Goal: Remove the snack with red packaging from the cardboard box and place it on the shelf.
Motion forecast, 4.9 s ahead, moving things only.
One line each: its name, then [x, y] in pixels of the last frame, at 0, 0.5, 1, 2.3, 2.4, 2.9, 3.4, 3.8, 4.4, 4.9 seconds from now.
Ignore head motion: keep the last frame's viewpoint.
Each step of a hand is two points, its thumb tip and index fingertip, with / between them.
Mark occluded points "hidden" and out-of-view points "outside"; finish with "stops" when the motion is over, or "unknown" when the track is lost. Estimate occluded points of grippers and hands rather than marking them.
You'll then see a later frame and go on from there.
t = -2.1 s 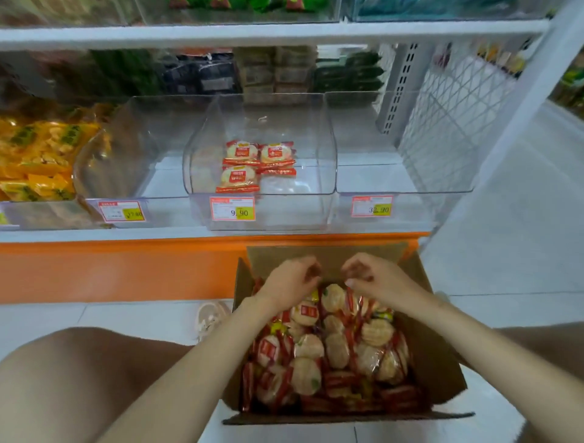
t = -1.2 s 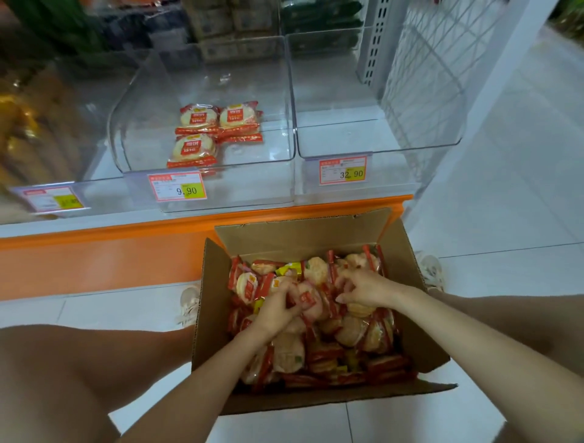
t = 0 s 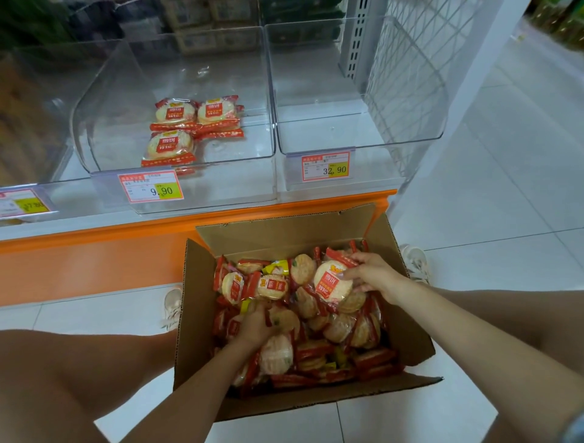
red rice cracker packet: [272, 286] [288, 291] [286, 274] [314, 266] [310, 255] [189, 78] [213, 141] [221, 143] stops
left hand: [281, 326]/[270, 305] [277, 293]/[279, 286] [272, 274]/[269, 269] [268, 236]/[271, 250] [266, 239]/[262, 254] [222, 218]/[220, 214] [210, 216]/[210, 208] [242, 236]/[245, 230] [274, 292]/[260, 272] [276, 280]/[264, 274]
right hand: [337, 279]/[340, 261] [338, 274]/[338, 260] [345, 274]/[345, 258] [317, 259]/[316, 238] [310, 248]/[315, 216] [185, 56]/[203, 45] [217, 126]/[217, 131] [203, 125]/[189, 108] [301, 269]/[296, 265] [313, 264]/[309, 260]

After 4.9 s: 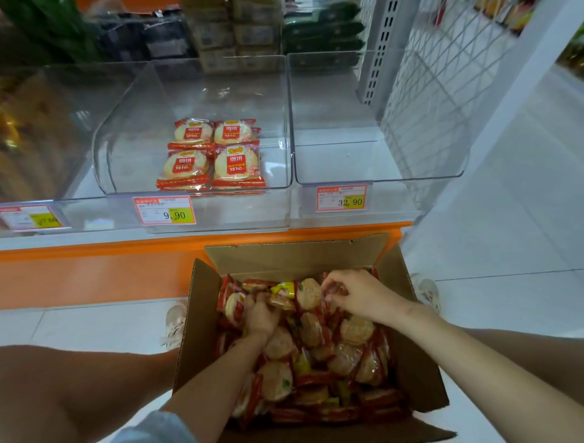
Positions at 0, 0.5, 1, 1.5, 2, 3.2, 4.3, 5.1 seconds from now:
red rice cracker packet: [281, 303] [306, 299] [326, 298] [325, 294] [330, 295] hidden hidden hidden
red rice cracker packet: [235, 308] [235, 308] [236, 304] [243, 304] [269, 293] [209, 102] [224, 170] hidden
left hand: [281, 305]/[270, 297] [297, 300]/[291, 288] [248, 324]/[234, 307] [257, 316]/[246, 302] [258, 296]/[252, 297] [125, 120]/[125, 112] [147, 126]/[155, 124] [184, 169]/[186, 172]
right hand: [322, 295]/[318, 290] [314, 306]/[304, 280] [327, 303]/[318, 284] [327, 294]/[318, 278] [327, 289]/[319, 279] [203, 112]/[227, 50] [217, 174]/[206, 169] [200, 184]/[203, 152]

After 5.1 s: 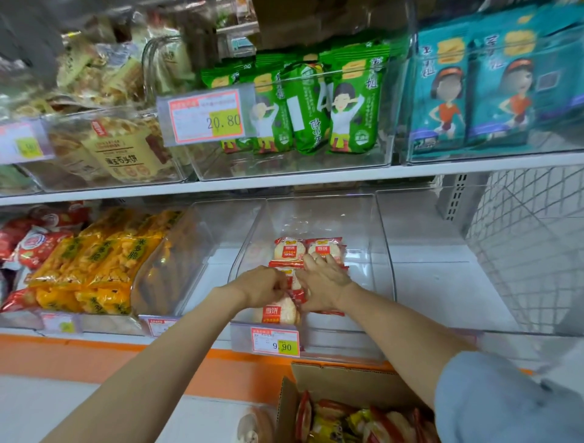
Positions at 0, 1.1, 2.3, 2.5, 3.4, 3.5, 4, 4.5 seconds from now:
red rice cracker packet: outside outside outside [388, 440] [436, 425] [452, 418] [455, 421] [448, 428]
left hand: [285, 292]/[285, 292] [315, 305]/[319, 294] [396, 437]/[398, 419] outside/[391, 409] [426, 429]/[420, 413] [415, 438]/[403, 421] outside outside
right hand: [296, 303]/[299, 271] [364, 283]/[355, 274] [437, 436]/[427, 413] outside/[439, 423] [444, 435]/[439, 405] [456, 422]/[452, 399] [455, 425]/[457, 407] [454, 433]/[449, 410]

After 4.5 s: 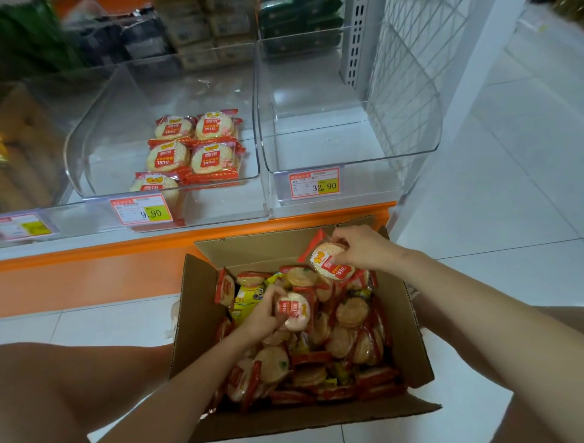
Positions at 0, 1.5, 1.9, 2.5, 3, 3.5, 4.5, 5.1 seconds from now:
red rice cracker packet: [330, 260] [264, 113] [224, 105] [191, 153] [203, 170] [202, 183] [205, 193] [205, 193]
red rice cracker packet: [294, 311] [202, 160] [198, 198] [198, 198] [198, 198] hidden hidden hidden
left hand: [285, 314]/[287, 298] [200, 167]/[194, 127] [196, 188]/[206, 178] [157, 150]/[161, 149] [190, 188]/[197, 171] [194, 200]/[208, 171] [274, 280]/[277, 263] [302, 288]/[304, 278]
right hand: [329, 259]/[329, 245] [279, 100]/[284, 71] [230, 88]/[238, 60] [189, 139]/[192, 110] [218, 173]/[207, 163] [220, 178]/[213, 180] [308, 258]/[299, 239] [328, 249]/[322, 232]

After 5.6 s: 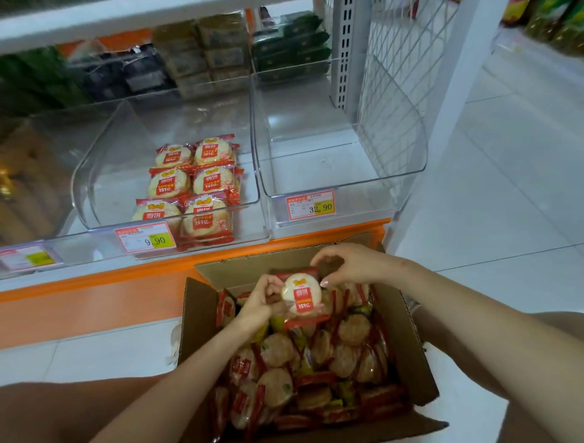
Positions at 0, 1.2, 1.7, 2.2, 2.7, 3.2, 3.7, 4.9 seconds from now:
red rice cracker packet: [302, 295] [343, 278] [345, 282] [328, 262] [318, 245] hidden hidden hidden
red rice cracker packet: hidden [296, 321] [299, 319] [284, 286] [286, 261] [272, 234] [237, 223] [167, 150]
left hand: [291, 307]/[283, 289] [295, 318]/[283, 303] [285, 327]/[295, 300] [280, 297]/[275, 283] [283, 282]/[256, 238] [256, 240]/[212, 180] [227, 205]/[217, 198] [106, 162]/[102, 154]
right hand: [319, 283]/[307, 263] [337, 274]/[322, 258] [348, 280]/[324, 264] [338, 268]/[320, 240] [327, 259]/[313, 208] [284, 234]/[277, 198] [254, 216]/[267, 201] [165, 133]/[183, 133]

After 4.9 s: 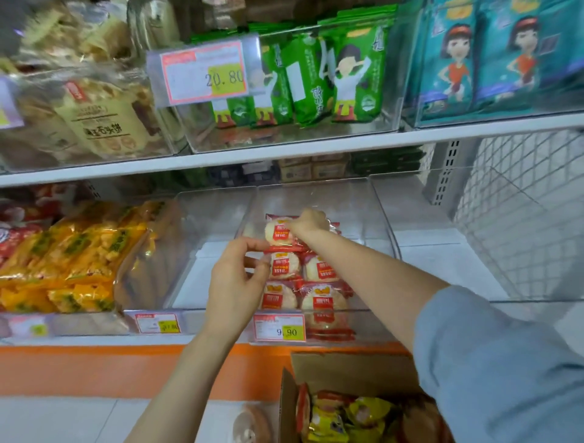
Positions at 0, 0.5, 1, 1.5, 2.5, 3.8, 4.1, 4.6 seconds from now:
red rice cracker packet: outside outside outside outside [418, 418] [398, 413] hidden hidden
red rice cracker packet: outside outside outside outside outside [426, 405] [425, 407] [390, 303]
left hand: [267, 251]/[271, 246] [337, 305]/[347, 294] outside outside outside [395, 419]/[394, 409] [391, 408]/[394, 396] [288, 271]/[290, 265]
right hand: [288, 219]/[299, 219] [410, 336]/[398, 318] [434, 416]/[426, 403] [427, 436]/[416, 420] [438, 430]/[439, 415] [443, 415]/[446, 411] [438, 412]/[437, 387] [402, 291]/[383, 273]

